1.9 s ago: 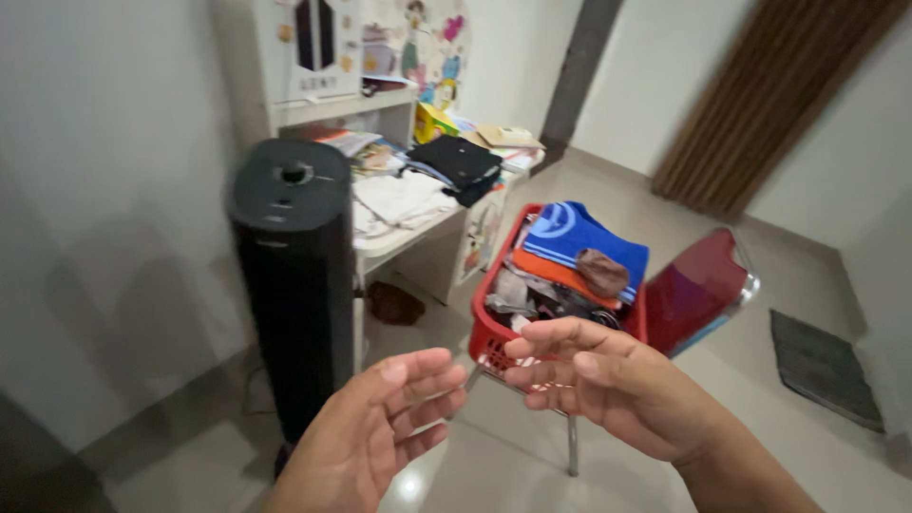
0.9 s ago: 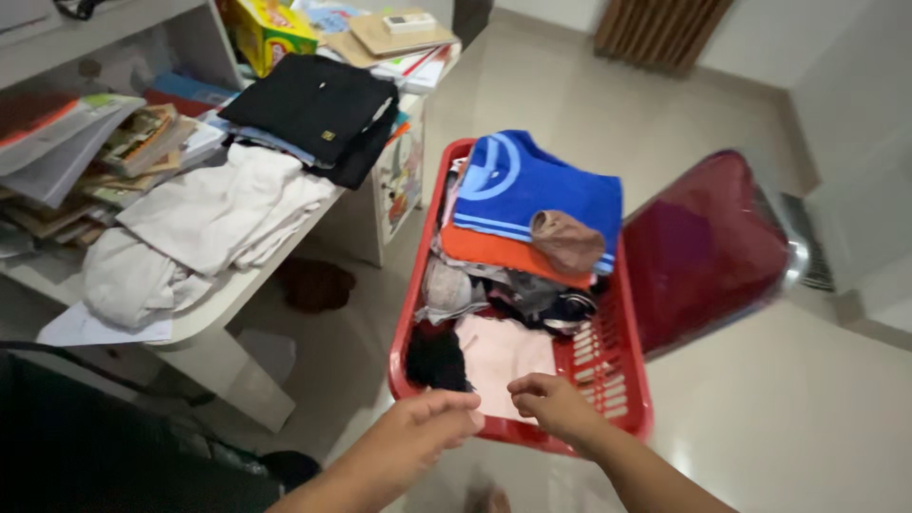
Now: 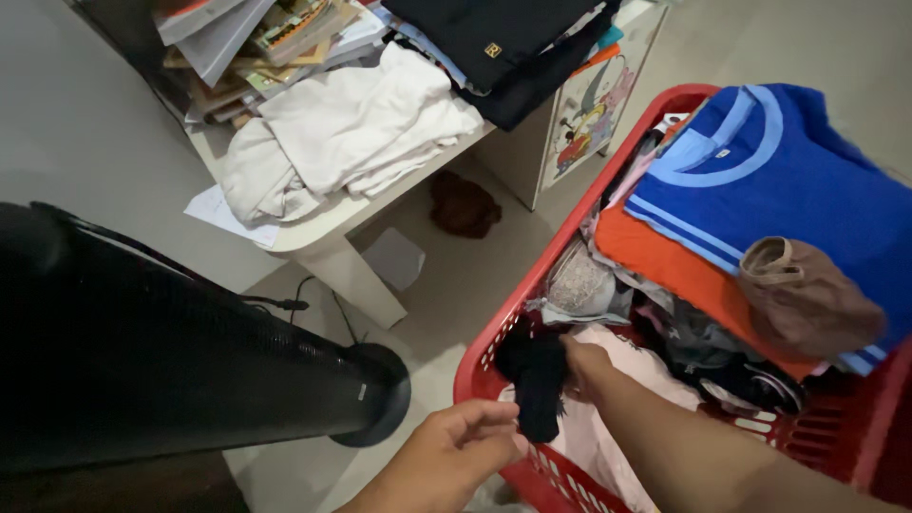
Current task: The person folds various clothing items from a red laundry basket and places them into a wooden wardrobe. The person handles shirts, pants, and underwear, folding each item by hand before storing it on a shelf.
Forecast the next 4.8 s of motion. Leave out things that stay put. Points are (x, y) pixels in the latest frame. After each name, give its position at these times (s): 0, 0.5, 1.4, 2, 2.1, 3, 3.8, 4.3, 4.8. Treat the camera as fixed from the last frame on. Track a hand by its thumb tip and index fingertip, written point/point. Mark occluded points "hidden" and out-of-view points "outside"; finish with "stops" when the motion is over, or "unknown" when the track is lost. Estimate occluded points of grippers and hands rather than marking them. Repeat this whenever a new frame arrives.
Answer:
small black garment: (533, 376) (519, 367) (568, 429) (650, 403) (662, 395) (551, 390) outside outside outside
small brown garment: (807, 296) (807, 296) (807, 296) (807, 296) (807, 296) (625, 408) outside outside hidden
left hand: (515, 445)/(517, 422) (523, 442)/(528, 421) (565, 401)/(542, 368) (626, 349)/(617, 368) (646, 357)/(641, 354) (532, 395)/(552, 349) outside outside outside
right hand: (561, 335)/(559, 356) (549, 347)/(546, 368) (592, 403)/(549, 368) (688, 362)/(640, 345) (707, 351)/(671, 342) (546, 334)/(525, 324) outside outside outside

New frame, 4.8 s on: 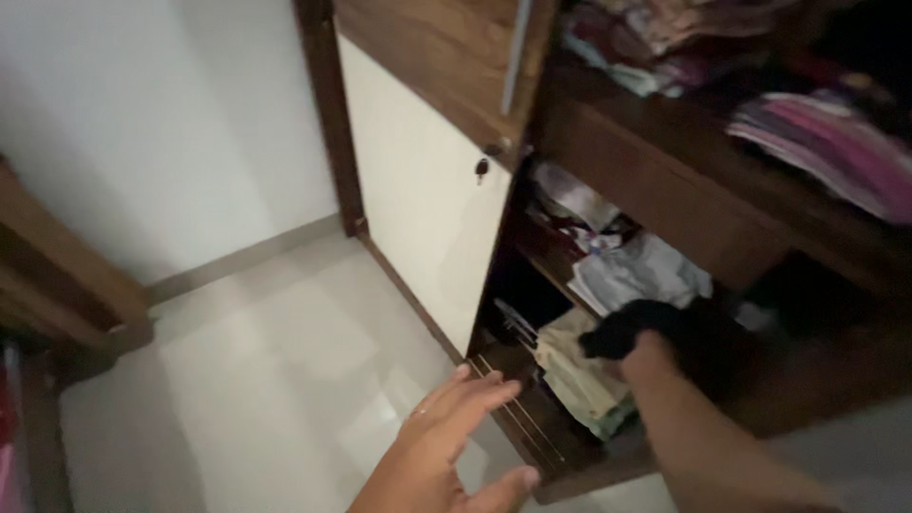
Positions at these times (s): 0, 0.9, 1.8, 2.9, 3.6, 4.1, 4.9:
small black garment: (648, 328) (707, 318) hidden hidden hidden hidden hidden
left hand: (526, 480)/(507, 393) (434, 345)/(451, 316) (427, 331)/(448, 317) (779, 399)/(877, 302) unknown
right hand: (628, 318)/(631, 328) (683, 322)/(705, 326) (624, 327)/(638, 314) outside unknown

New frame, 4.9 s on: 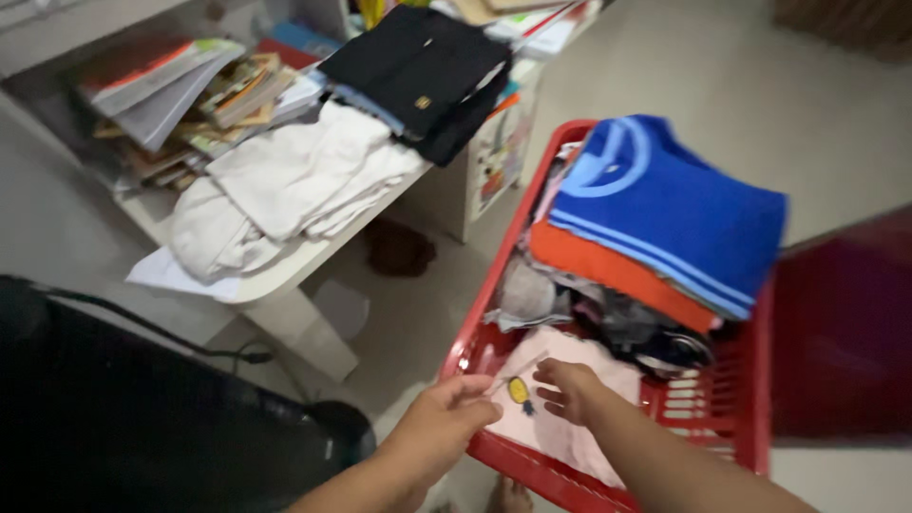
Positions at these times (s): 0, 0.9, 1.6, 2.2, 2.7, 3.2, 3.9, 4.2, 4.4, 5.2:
pink pineapple-print garment: (567, 403) (567, 406) (513, 355) (372, 505) outside hidden hidden hidden hidden hidden
left hand: (494, 410)/(498, 392) (516, 374)/(510, 359) (499, 354)/(505, 312) outside/(347, 458) unknown
right hand: (541, 363)/(536, 367) (560, 370)/(560, 367) (509, 328)/(489, 334) (422, 399)/(367, 472) outside unknown

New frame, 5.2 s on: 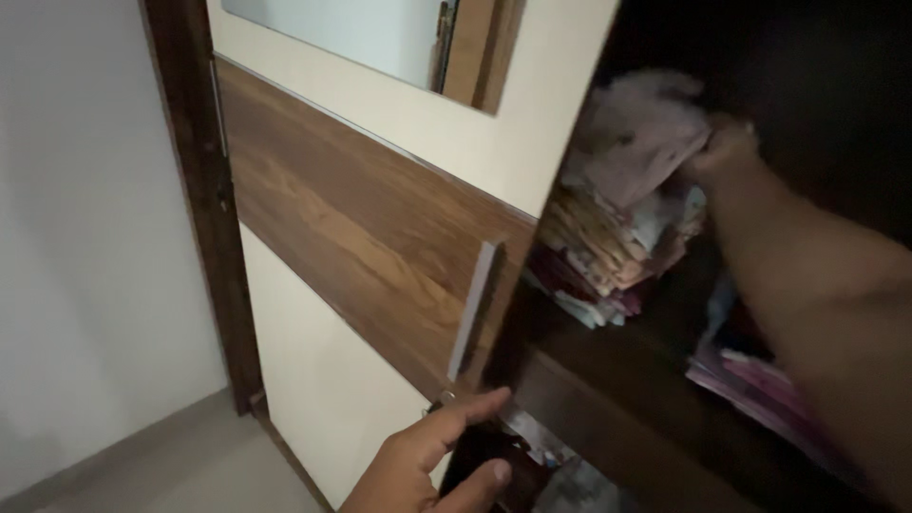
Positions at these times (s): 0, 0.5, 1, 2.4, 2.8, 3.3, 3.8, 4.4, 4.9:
pink pineapple-print garment: (641, 131) (670, 173) (692, 155) hidden hidden hidden hidden hidden hidden
left hand: (505, 464)/(506, 394) (487, 438)/(509, 384) (514, 432)/(539, 388) outside unknown
right hand: (709, 99)/(687, 96) (690, 173)/(685, 172) (636, 196)/(638, 179) unknown

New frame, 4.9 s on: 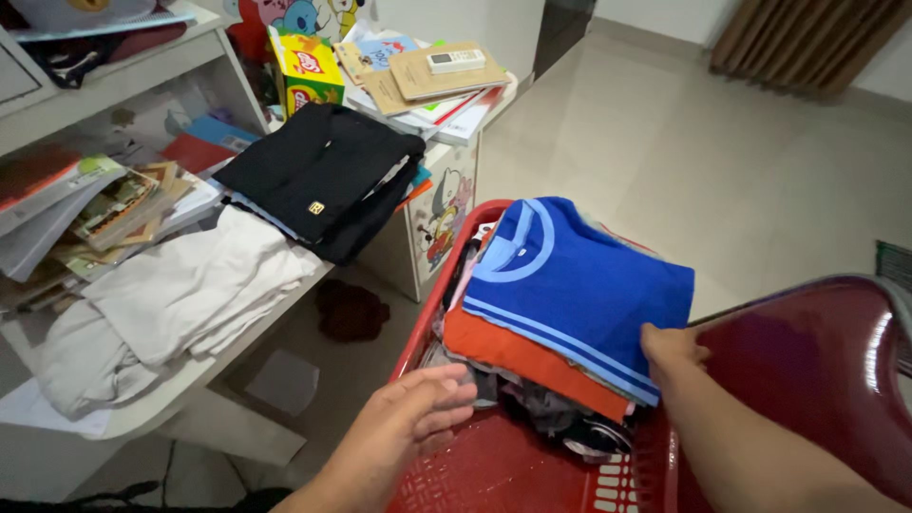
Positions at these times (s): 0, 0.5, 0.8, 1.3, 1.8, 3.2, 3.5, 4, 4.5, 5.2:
stack of folded shirts with blue top: (573, 299) (571, 301) (579, 301) (575, 299) (536, 286) (509, 279) (494, 264) (491, 271) (506, 262) (540, 406)
left hand: (444, 375)/(461, 376) (465, 380)/(480, 380) (460, 385)/(480, 386) (472, 401)/(489, 394) (534, 354)/(517, 317) (508, 282)/(509, 253) (532, 269)/(479, 248) (517, 285)/(473, 257) (490, 282)/(490, 251) (390, 428)/(457, 441)
right hand: (646, 330)/(687, 334) (634, 315)/(679, 296) (650, 307)/(677, 307) (652, 293)/(650, 299) (536, 277)/(568, 230) (581, 303)/(578, 299) (515, 288)/(521, 278) (520, 304)/(505, 295) (537, 270)/(506, 272) (618, 416)/(589, 413)

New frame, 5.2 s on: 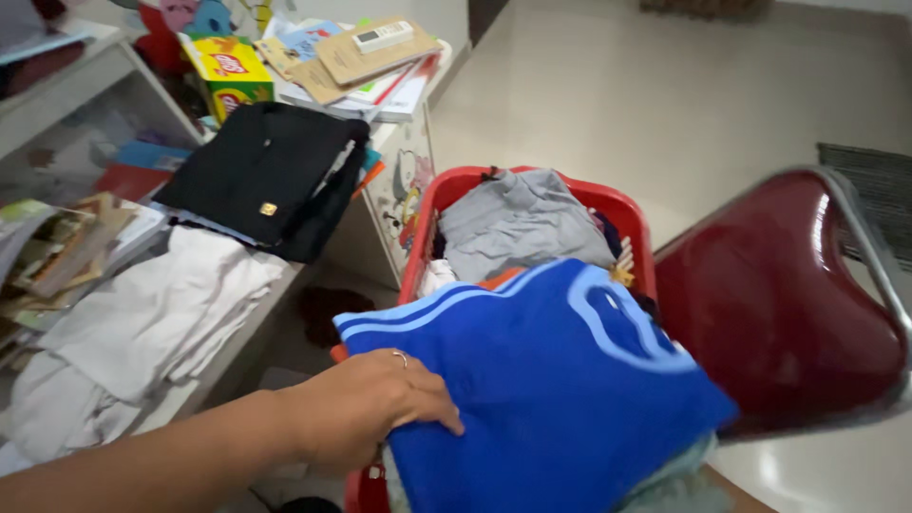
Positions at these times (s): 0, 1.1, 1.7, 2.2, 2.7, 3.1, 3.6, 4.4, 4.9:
stack of folded shirts with blue top: (534, 385) (508, 491) (496, 485) (497, 434) stops
dark grey garment: (568, 319) (568, 319) (568, 319) (562, 299) (560, 302) (529, 354) (508, 358) (391, 221) (277, 143)
left hand: (386, 436)/(455, 437) (417, 452)/(452, 457) (417, 464)/(460, 425) (486, 389)/(488, 365) (507, 343)/(498, 324) (515, 290)/(543, 306) (493, 305)/(505, 311) (314, 230)/(310, 209) (192, 196)/(180, 196)
right hand: (614, 373)/(585, 374) (639, 484)/(620, 488) (534, 479)/(548, 451) (533, 354)/(535, 299) (613, 287)/(611, 274) (544, 346)/(530, 324) (524, 436)/(480, 418) (408, 207)/(394, 199) (307, 103)/(327, 110)

